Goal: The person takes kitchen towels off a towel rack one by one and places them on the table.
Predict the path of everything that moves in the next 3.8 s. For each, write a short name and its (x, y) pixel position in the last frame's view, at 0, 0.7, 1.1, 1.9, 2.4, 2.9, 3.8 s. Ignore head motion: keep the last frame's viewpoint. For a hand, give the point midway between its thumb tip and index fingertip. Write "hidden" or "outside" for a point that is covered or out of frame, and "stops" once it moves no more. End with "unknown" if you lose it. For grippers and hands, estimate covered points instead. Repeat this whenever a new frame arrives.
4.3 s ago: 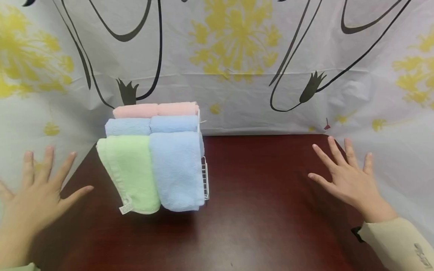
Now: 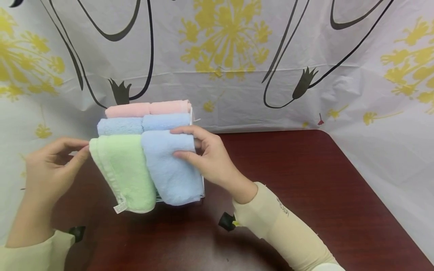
light blue towel: (172, 166) (170, 147) (175, 138) (189, 120) (202, 113) (225, 101) (256, 115)
right hand: (176, 145) (181, 129) (188, 116) (214, 100) (234, 95) (265, 91) (281, 100)

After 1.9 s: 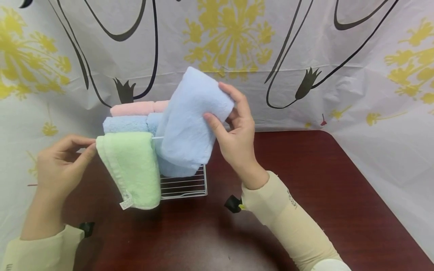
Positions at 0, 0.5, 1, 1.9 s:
light blue towel: (193, 119) (205, 112) (228, 101) (259, 115)
right hand: (218, 100) (238, 95) (268, 91) (284, 100)

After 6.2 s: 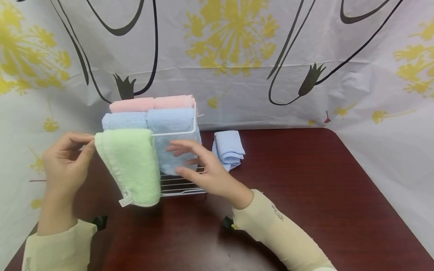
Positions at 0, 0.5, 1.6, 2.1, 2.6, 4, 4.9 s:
light green towel: (130, 166) (130, 166) (133, 167) (143, 165) (160, 156) (186, 121) (233, 105)
right hand: (177, 156) (149, 151) (136, 146) (148, 144) (171, 138) (213, 108) (272, 96)

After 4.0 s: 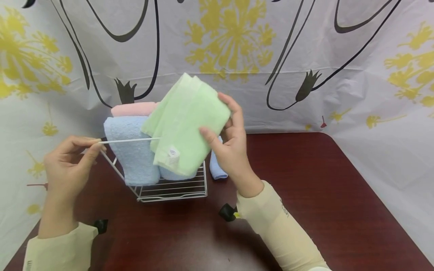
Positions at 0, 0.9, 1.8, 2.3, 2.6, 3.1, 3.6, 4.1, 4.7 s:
light green towel: (188, 124) (237, 109) (260, 146) (265, 155) (260, 153) (259, 154) (257, 155) stops
right hand: (214, 112) (271, 100) (271, 126) (270, 133) (264, 132) (260, 135) (257, 139) (257, 139) (266, 140)

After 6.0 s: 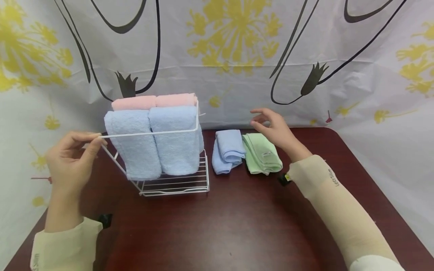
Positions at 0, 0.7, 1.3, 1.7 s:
right hand: (254, 117) (206, 103) (181, 110) (179, 115)

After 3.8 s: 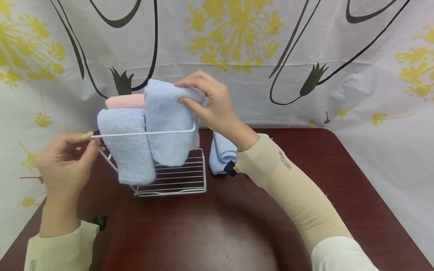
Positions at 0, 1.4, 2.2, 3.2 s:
light blue towel: (172, 121) (181, 101) (202, 87) (233, 85)
right hand: (181, 91) (215, 76) (243, 79) (273, 80)

